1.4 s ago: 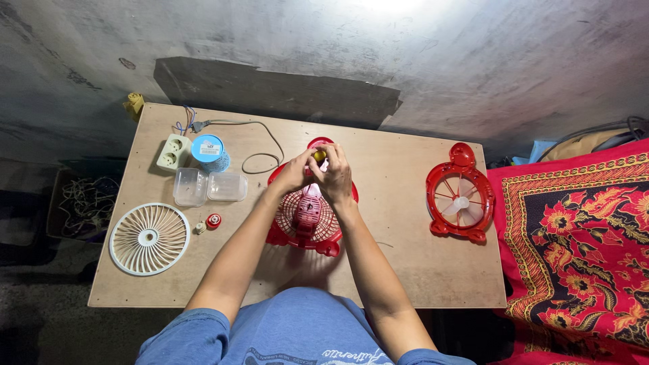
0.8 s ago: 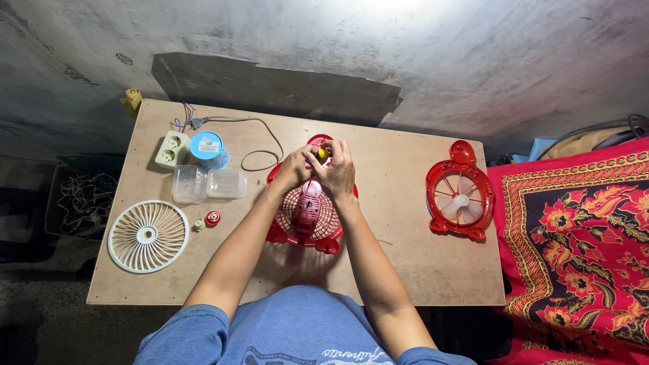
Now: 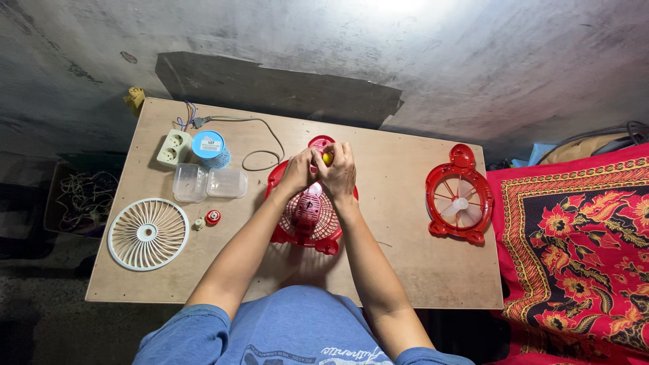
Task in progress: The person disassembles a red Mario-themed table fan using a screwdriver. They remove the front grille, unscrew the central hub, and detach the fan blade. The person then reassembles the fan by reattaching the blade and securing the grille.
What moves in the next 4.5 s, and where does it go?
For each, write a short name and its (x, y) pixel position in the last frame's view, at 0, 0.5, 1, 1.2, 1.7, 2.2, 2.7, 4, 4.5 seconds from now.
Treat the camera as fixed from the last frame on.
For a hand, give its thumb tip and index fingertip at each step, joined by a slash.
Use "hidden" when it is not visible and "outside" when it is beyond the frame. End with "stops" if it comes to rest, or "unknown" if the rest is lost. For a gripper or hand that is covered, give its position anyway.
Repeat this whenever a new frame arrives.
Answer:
right hand: (313, 152)/(327, 148) (311, 163)/(314, 137) (312, 156)/(326, 152) (317, 157)/(322, 147) (309, 152)/(323, 137) (317, 156)/(313, 135) (312, 151)/(327, 146) (314, 154)/(316, 137) (308, 151)/(320, 134)

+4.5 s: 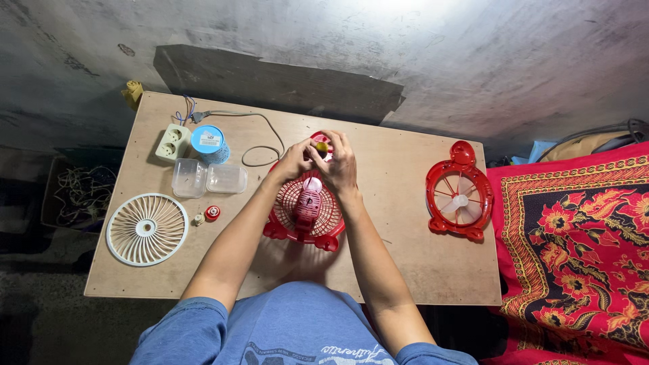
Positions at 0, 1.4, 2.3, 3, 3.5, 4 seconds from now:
left hand: (315, 164)/(317, 151) (321, 166)/(319, 137) (321, 166)/(318, 139) (322, 168)/(319, 151) (318, 169)/(325, 155) (324, 171)/(320, 152)
right hand: (309, 148)/(321, 131) (318, 150)/(321, 132) (315, 151)/(320, 137) (311, 151)/(326, 139) (319, 158)/(320, 133) (318, 149)/(329, 140)

